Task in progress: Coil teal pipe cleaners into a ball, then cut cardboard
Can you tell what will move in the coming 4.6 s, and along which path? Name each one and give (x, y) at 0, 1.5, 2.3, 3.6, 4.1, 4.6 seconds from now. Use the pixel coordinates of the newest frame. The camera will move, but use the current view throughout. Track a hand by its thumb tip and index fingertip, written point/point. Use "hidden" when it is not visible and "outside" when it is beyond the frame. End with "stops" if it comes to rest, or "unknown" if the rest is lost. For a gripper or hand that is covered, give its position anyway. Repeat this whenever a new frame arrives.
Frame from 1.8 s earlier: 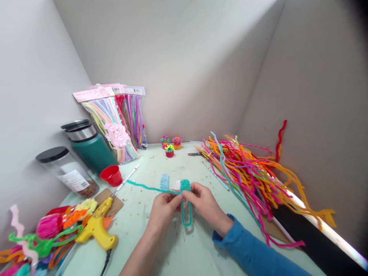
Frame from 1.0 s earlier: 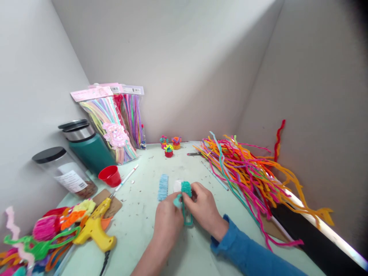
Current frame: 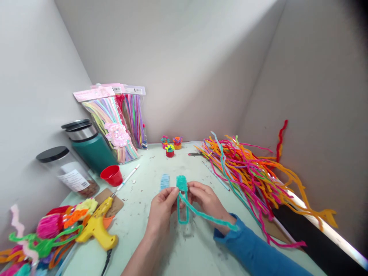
left hand: (180, 188)/(181, 194) (186, 193)/(183, 197) (185, 193)/(183, 193) (184, 192)/(182, 192) (187, 196)/(185, 205) (183, 190)/(182, 194)

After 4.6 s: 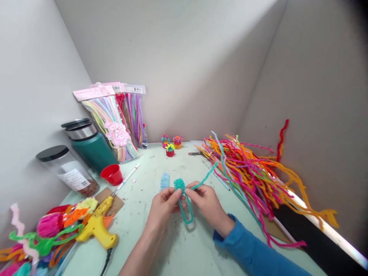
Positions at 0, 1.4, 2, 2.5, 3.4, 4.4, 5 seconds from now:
left hand: (183, 189)/(182, 194) (185, 192)/(185, 199) (182, 190)/(180, 195) (184, 194)/(180, 200) (186, 193)/(181, 202) (187, 193)/(184, 198) (191, 200)/(189, 204)
right hand: (186, 189)/(186, 192) (189, 186)/(191, 192) (182, 193)/(184, 196) (187, 187)/(187, 191) (186, 187)/(188, 193) (188, 187)/(189, 192) (188, 188)/(191, 199)

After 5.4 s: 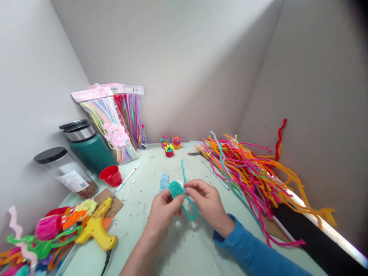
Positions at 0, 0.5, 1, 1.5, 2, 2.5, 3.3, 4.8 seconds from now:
teal pipe cleaner weave: (181, 196) (179, 194) (183, 192) (186, 190) (184, 191) (185, 192) (187, 193) (182, 191)
left hand: (186, 196)/(183, 200) (185, 194)/(184, 197) (184, 193)/(184, 197) (181, 189)/(184, 198) (182, 191)/(181, 195) (186, 193)/(184, 199) (185, 192)/(184, 197) (182, 191)/(179, 191)
right hand: (188, 189)/(186, 188) (187, 194)/(180, 189) (188, 189)/(184, 192) (190, 184)/(188, 189) (187, 187)/(186, 194) (185, 188)/(187, 195) (184, 190)/(185, 195) (185, 191)/(181, 194)

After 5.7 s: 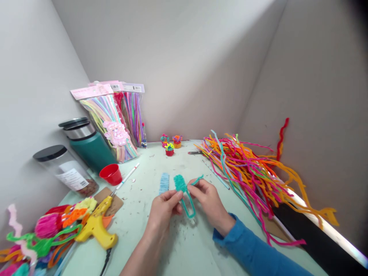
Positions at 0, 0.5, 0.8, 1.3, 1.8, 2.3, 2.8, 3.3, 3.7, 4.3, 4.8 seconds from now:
left hand: (184, 191)/(183, 197) (183, 191)/(182, 193) (183, 191)/(181, 192) (183, 190)/(180, 190) (185, 191)/(184, 196) (183, 190)/(184, 199) (180, 187)/(180, 197) (182, 190)/(180, 196) (186, 194)/(184, 197) (186, 193)/(185, 203) (184, 192)/(184, 199)
right hand: (189, 186)/(189, 187) (186, 188)/(187, 190) (186, 187)/(189, 189) (187, 187)/(189, 189) (187, 187)/(190, 190) (186, 188)/(188, 192) (184, 189)/(187, 195) (178, 201)/(182, 207) (186, 187)/(190, 194) (186, 187)/(189, 195) (190, 187)/(187, 188)

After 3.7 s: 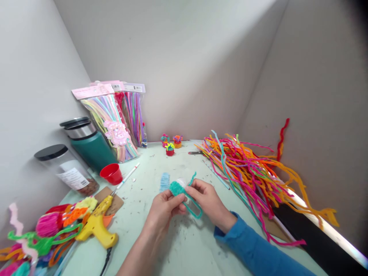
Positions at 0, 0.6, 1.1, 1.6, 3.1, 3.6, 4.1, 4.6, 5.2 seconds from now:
teal pipe cleaner weave: (182, 195) (181, 196) (178, 193) (181, 191) stops
left hand: (186, 194)/(185, 197) (187, 193)/(185, 203) (185, 191)/(184, 198) (187, 193)/(186, 194) (183, 190)/(179, 202) stops
right hand: (186, 187)/(190, 193) (187, 187)/(189, 195) (191, 187)/(188, 188) (188, 188)/(184, 187) (187, 185)/(188, 192) (183, 195)/(187, 202) (183, 197)/(188, 202) (185, 189)/(189, 200) (184, 192)/(186, 195)

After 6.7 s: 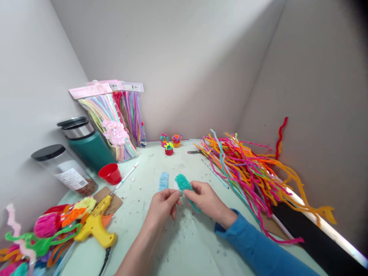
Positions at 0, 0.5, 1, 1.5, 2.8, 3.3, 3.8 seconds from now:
teal pipe cleaner weave: (186, 187) (187, 186) (184, 188) (181, 188) (180, 191) (178, 193) (177, 192)
left hand: (181, 190)/(180, 200) (178, 185)/(184, 197) (186, 191)/(180, 193) (183, 188)/(178, 187) (181, 189)/(181, 199) stops
right hand: (184, 191)/(189, 198) (186, 190)/(189, 196) (182, 193)/(182, 196) (187, 187)/(185, 197) (187, 184)/(188, 192) (184, 190)/(186, 194) (188, 188)/(186, 190)

